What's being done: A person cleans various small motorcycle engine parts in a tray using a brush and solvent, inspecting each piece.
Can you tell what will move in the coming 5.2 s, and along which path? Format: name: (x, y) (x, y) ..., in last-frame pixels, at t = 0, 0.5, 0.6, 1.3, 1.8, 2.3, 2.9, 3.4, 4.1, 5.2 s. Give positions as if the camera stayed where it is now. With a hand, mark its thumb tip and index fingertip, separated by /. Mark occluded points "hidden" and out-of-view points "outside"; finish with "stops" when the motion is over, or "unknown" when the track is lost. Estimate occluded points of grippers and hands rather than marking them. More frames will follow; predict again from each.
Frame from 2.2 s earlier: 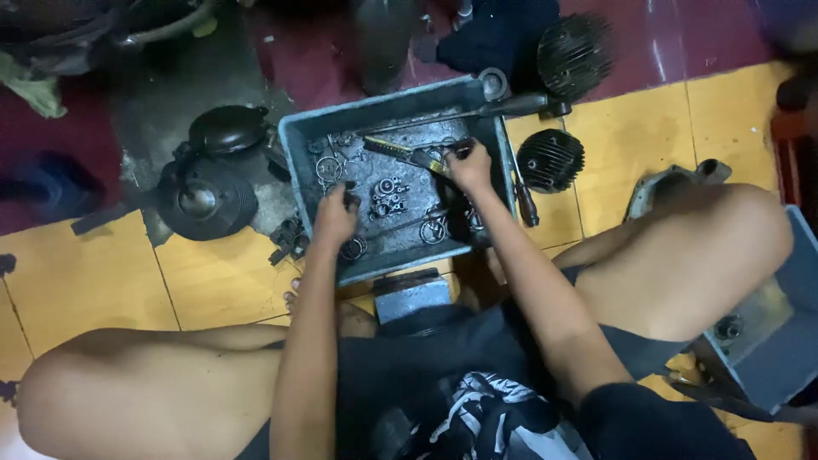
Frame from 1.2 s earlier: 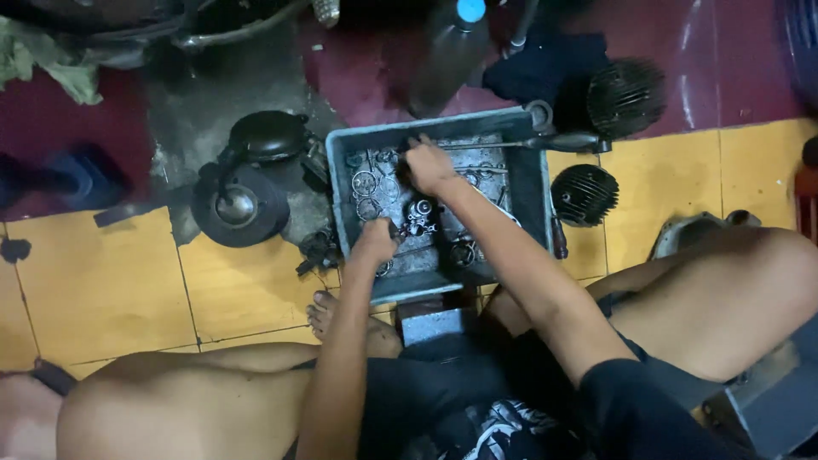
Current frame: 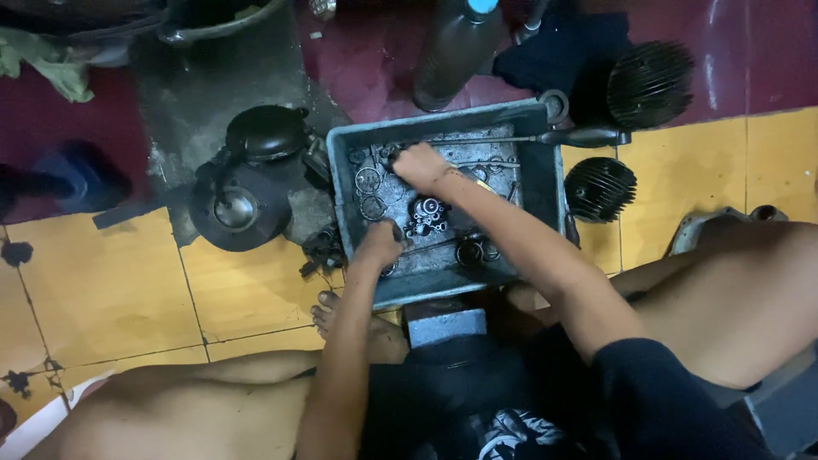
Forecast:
small dark metal engine part: (396, 233) (396, 231) (395, 229) (397, 222) (394, 206) (393, 202) (379, 203) (400, 215) (397, 219) (396, 221)
small black greasy piece: (392, 156) (387, 154) (392, 159) (462, 196) (475, 208) (451, 213) (449, 204) (417, 209) stops
left hand: (404, 246)/(400, 241) (405, 237)/(394, 225) (406, 236)/(394, 222) (409, 235)/(395, 217) (399, 230)/(403, 209) (395, 226)/(402, 203) (393, 236)/(393, 203) (404, 222)/(404, 213) (405, 229)/(408, 222) (402, 232)/(406, 221)
right hand: (409, 173)/(410, 180) (399, 173)/(399, 177) (393, 177)/(401, 173) (454, 176)/(457, 178) (471, 191)/(470, 190) (452, 215)/(456, 206) (435, 215)/(435, 207) (419, 226)/(423, 217) (415, 222)/(416, 211) (422, 224)/(426, 212)

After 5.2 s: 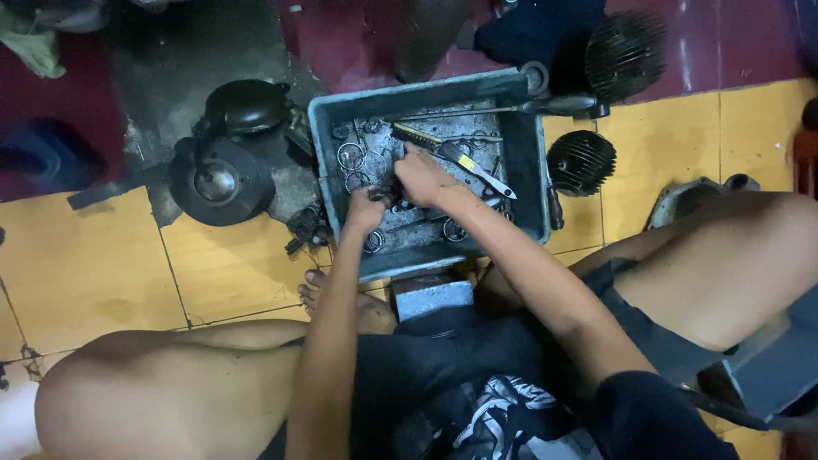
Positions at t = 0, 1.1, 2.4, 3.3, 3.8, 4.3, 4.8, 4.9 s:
long screwdriver with dark handle: (516, 109) (516, 109) (516, 112) (519, 149) (472, 177) (461, 182) stops
small black greasy piece: (396, 183) (404, 166) hidden hidden hidden hidden hidden hidden
right hand: (406, 197)/(410, 185) (404, 182)/(408, 167) (522, 110)/(515, 128) (514, 164)/(543, 131) (468, 188)/(496, 160) (457, 186)/(481, 160) (457, 190)/(485, 170) (458, 190)/(486, 168)

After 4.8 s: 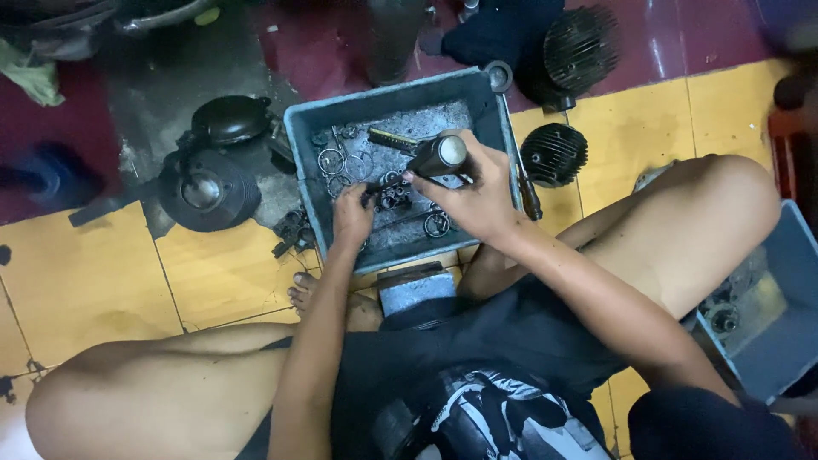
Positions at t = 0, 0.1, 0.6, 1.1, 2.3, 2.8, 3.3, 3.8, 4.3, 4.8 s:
long screwdriver with dark handle: (417, 169) (416, 168) (412, 174) (405, 181) hidden (395, 177) (398, 179) (386, 174) stops
right hand: (413, 172)/(433, 150) (413, 172)/(434, 148) (407, 181)/(425, 147) (418, 199)/(412, 156) (408, 190)/(378, 161) (418, 197)/(395, 176) (396, 203)/(390, 160) (377, 180)/(372, 154) (365, 187)/(352, 146) (382, 178)/(364, 134)

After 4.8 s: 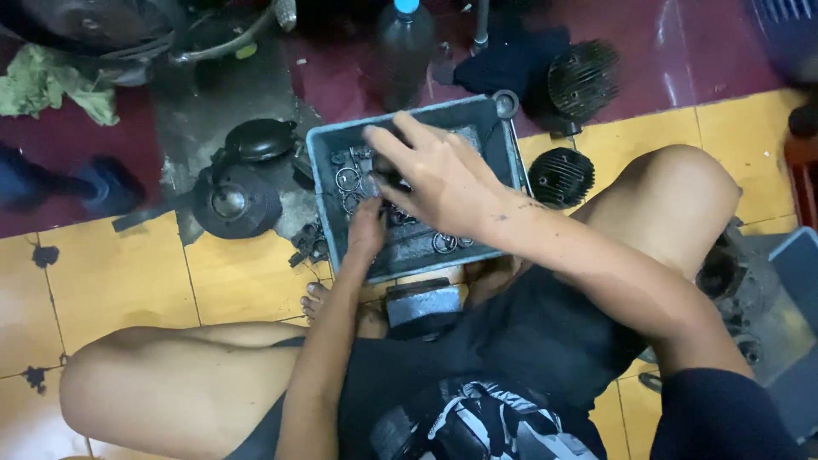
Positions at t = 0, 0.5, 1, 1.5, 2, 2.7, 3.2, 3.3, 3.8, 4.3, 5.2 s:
long screwdriver with dark handle: (383, 176) (387, 167) (395, 159) (404, 164) (405, 157) (399, 161) (400, 162) (403, 164) (407, 163) (401, 164) (400, 168)
left hand: (384, 215)/(383, 199) (384, 212)/(383, 204) (384, 212)/(383, 206) (384, 215)/(384, 207) (382, 214)/(383, 206) (383, 214)/(382, 206) (384, 216)/(383, 207) (384, 215)/(384, 206) (384, 212)/(385, 205) (383, 216)/(383, 206) (386, 223)/(382, 222)
right hand: (384, 182)/(368, 141) (380, 177)/(381, 138) (388, 166)/(400, 134) (403, 157)/(412, 123) (404, 155)/(413, 122) (400, 170)/(385, 121) (416, 168)/(396, 133) (420, 169)/(405, 135) (402, 169)/(420, 137) (397, 172)/(394, 130) (407, 176)/(403, 146)

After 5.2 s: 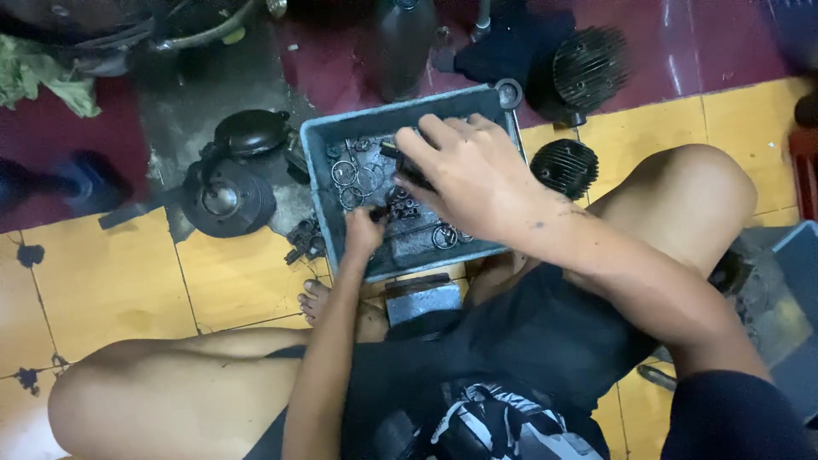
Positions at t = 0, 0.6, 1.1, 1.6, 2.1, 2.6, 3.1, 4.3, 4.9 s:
right hand: (411, 180)/(407, 149) (409, 193)/(390, 154) (430, 186)/(384, 157) (450, 175)/(402, 158) (402, 187)/(410, 157) (396, 179)/(399, 150) (390, 181)/(431, 164) (438, 174)/(405, 131) (401, 201)/(429, 155)

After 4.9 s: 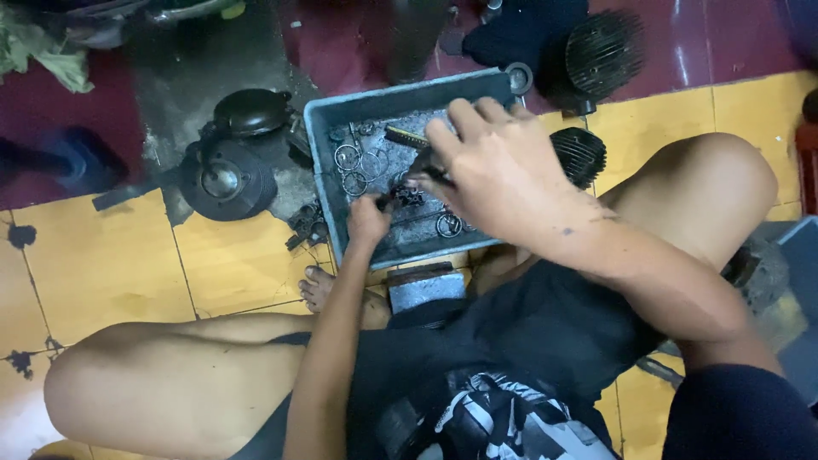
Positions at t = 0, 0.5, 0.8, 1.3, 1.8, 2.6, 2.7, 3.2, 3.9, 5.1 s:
right hand: (413, 184)/(445, 137) (396, 155)/(424, 139) (435, 173)/(424, 149) (435, 152)/(458, 138) (432, 184)/(418, 157) (440, 188)/(410, 150) (440, 179)/(400, 147) (423, 188)/(415, 166) (447, 192)/(424, 168) (464, 198)/(429, 183)

